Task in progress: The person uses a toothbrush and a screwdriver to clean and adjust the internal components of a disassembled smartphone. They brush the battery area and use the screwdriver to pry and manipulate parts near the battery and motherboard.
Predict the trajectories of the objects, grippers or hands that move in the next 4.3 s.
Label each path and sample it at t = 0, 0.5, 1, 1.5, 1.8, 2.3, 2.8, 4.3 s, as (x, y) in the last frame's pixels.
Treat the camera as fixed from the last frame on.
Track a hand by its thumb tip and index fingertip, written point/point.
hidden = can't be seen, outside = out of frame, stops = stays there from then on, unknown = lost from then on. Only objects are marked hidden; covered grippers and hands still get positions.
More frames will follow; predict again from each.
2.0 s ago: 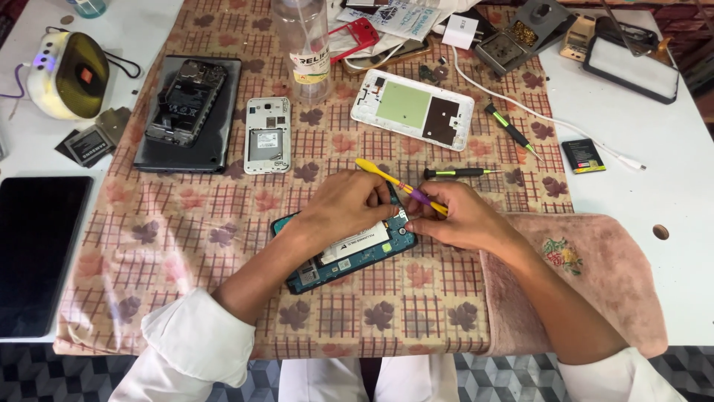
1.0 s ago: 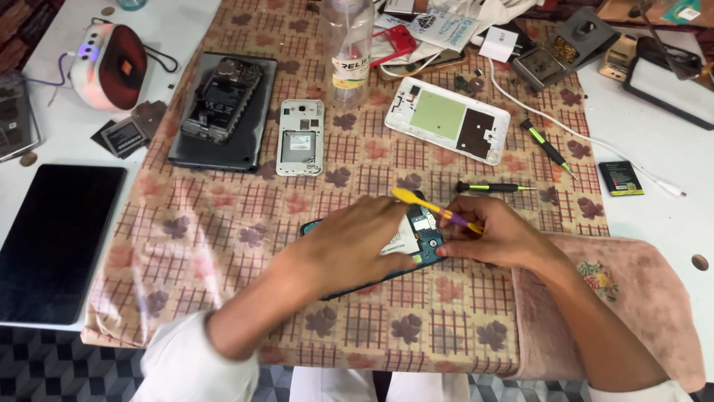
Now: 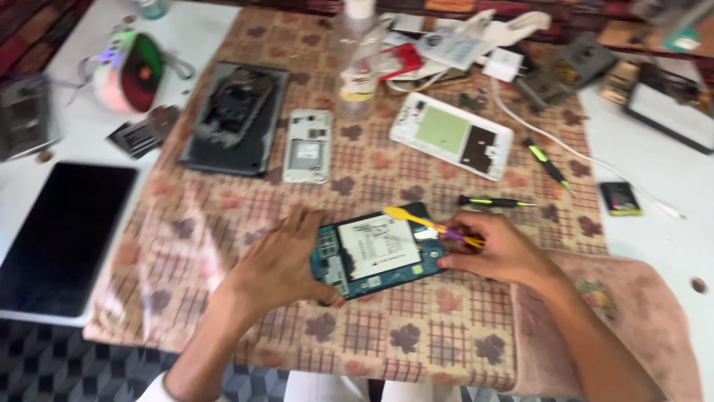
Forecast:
opened teal smartphone with white battery: (377, 252) (384, 244) (386, 241) (384, 243) (384, 241) (380, 246) (382, 247) (386, 246)
yellow and purple toothbrush: (446, 231) (456, 224) (458, 222) (458, 224) (461, 224) (454, 227) (452, 230) (506, 188)
left hand: (335, 304)/(323, 215) (343, 300)/(323, 218) (356, 288)/(318, 223) (361, 285)/(313, 242) (360, 283)/(317, 244) (358, 291)/(305, 226) (366, 294)/(306, 224) (371, 296)/(315, 222)
right hand: (441, 266)/(444, 240) (451, 262)/(446, 225) (451, 262)/(443, 211) (451, 260)/(446, 220) (452, 260)/(449, 222) (450, 264)/(440, 219) (448, 267)/(440, 220) (497, 212)/(495, 195)

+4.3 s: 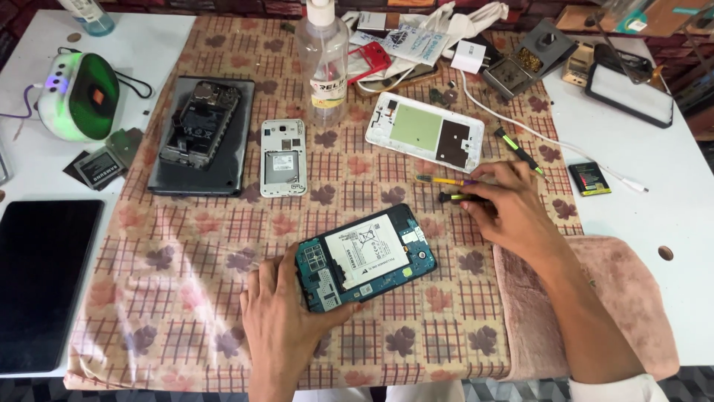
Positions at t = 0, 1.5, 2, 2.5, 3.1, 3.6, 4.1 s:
black and green screwdriver: (473, 198) (456, 244) (449, 251) (450, 243) stops
left hand: (356, 311)/(290, 244) (303, 308)/(302, 254) (310, 302)/(294, 245) (306, 309)/(306, 250) (285, 269)/(293, 254) (281, 261)/(287, 245) (284, 257)/(285, 245)
right hand: (469, 210)/(466, 194) (432, 270)/(415, 227) (426, 271)/(412, 234) (432, 275)/(417, 228) stops

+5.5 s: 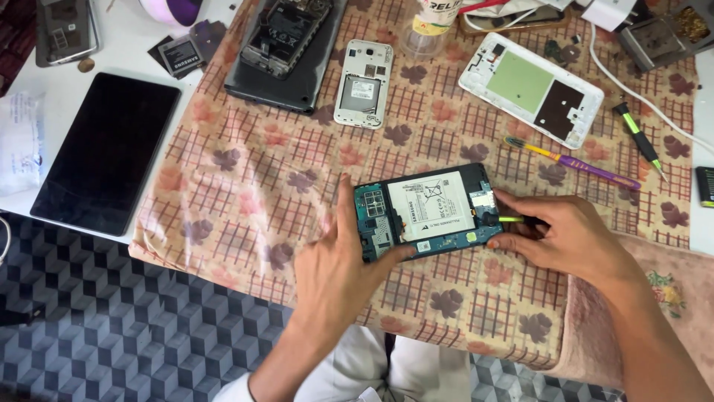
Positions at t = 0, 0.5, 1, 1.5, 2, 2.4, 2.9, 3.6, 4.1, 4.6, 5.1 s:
black and green screwdriver: (530, 220) (539, 227) (538, 227) (536, 221) (584, 193) (610, 181) (619, 184) (602, 186) (594, 191) (595, 195) (598, 197)
white back cover with green and black patches: (531, 90) (531, 90) (531, 90) (531, 90) (531, 90) (531, 90) (538, 86) (468, 93) (460, 85) (461, 85) (355, 83)
left hand: (405, 253)/(336, 180) (398, 263)/(324, 207) (382, 269)/(336, 221) (379, 262)/(353, 228) (394, 199)/(381, 150) (464, 109)/(466, 95) (479, 75)/(472, 60) (406, 126)/(400, 107) (393, 118)/(385, 105) (371, 116)/(365, 110) (318, 130)/(310, 114)
right hand: (494, 247)/(495, 193) (505, 249)/(503, 198) (506, 258)/(501, 201) (501, 252)/(499, 195) (557, 180)/(559, 166) (593, 162)/(596, 160) (600, 160)/(604, 162) (581, 165)/(587, 173) (571, 168)/(575, 175) (574, 171)/(575, 177) (581, 165)/(573, 179)

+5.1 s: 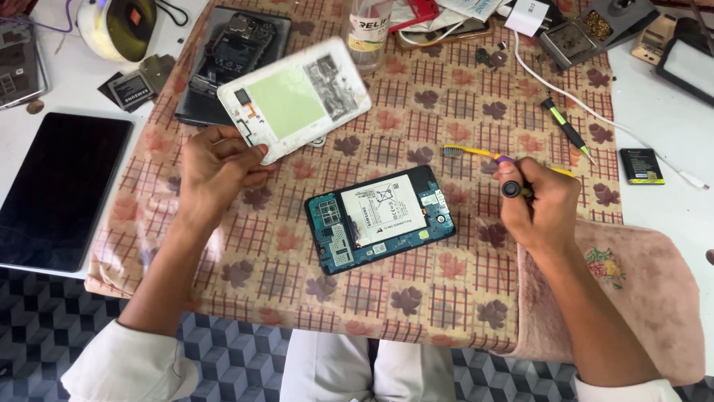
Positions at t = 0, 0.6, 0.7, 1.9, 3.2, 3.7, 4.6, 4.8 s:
black and green screwdriver: (524, 192) (506, 182) (507, 185) (512, 223) (432, 310) (442, 312) (475, 298) (476, 295)
left hand: (259, 145)/(252, 132) (369, 137)/(376, 130) (374, 142)/(384, 132) (368, 235)/(376, 239) (382, 258)/(386, 240) (395, 266)/(395, 247) (411, 269)/(409, 248) (414, 271)/(404, 230)
right hand: (505, 163)/(503, 178) (496, 185)/(494, 169) (496, 186)/(495, 169) (476, 213)/(481, 199) (410, 299)/(424, 285) (419, 297)/(433, 287) (452, 286)/(451, 276) (455, 282)/(451, 274)

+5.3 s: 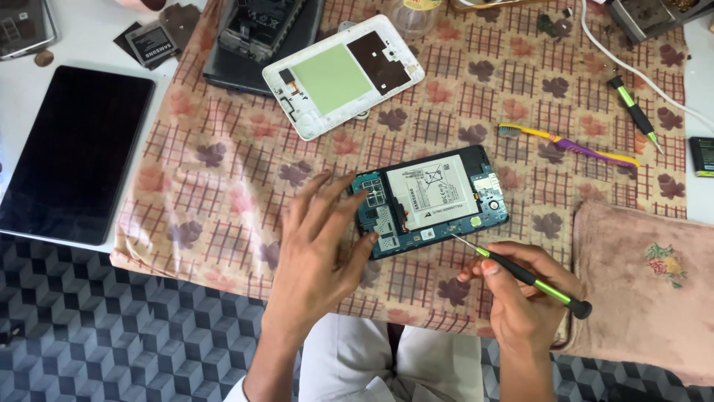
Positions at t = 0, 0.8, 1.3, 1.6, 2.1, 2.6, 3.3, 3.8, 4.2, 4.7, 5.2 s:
opened teal smartphone with white battery: (428, 201) (432, 200) (434, 201) (438, 202) (427, 194) (425, 199) (424, 201) (424, 205) (420, 231) (421, 235) (421, 237)
black and green screwdriver: (521, 274) (514, 271) (514, 277) (544, 284) (587, 204) (565, 210) (596, 227) (594, 227) (602, 228) (589, 234) (586, 233)
left hand: (370, 240)/(363, 200) (352, 242)/(366, 195) (375, 251)/(386, 199) (381, 247)/(402, 198) (487, 272)/(473, 214) (496, 272)/(467, 216) (493, 271)/(470, 217) (486, 272)/(469, 226) (465, 287)/(459, 266) (496, 249)/(495, 213) (493, 249)/(490, 216)
right hand: (496, 263)/(494, 246) (486, 263)/(486, 248) (486, 269)/(486, 252) (514, 271)/(513, 257) (549, 207)/(546, 197) (530, 209)/(531, 196) (564, 219)/(557, 211) (562, 224)/(556, 213) (564, 220)/(561, 212) (549, 226)/(548, 218) (546, 227)/(545, 218)

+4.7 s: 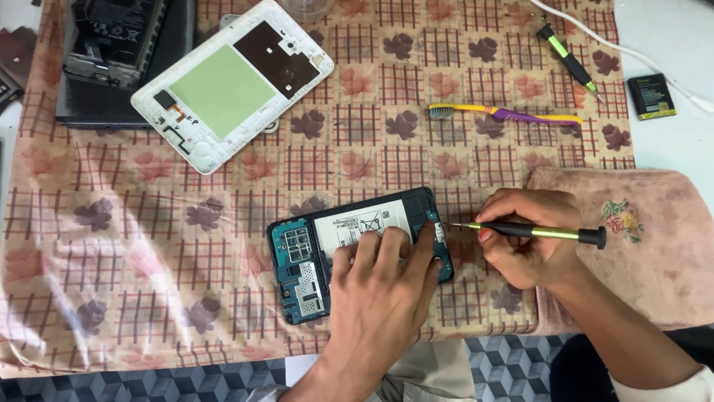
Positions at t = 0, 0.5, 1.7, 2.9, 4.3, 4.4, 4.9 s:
black and green screwdriver: (525, 230) (523, 230) (525, 217) (521, 218) (477, 200) (485, 202) (456, 216)
right hand: (486, 226)/(484, 218) (483, 229)/(481, 219) (482, 209)/(488, 214) (475, 207)/(492, 219) (465, 214)/(500, 170) (467, 217)/(507, 175) (453, 237)/(467, 197)

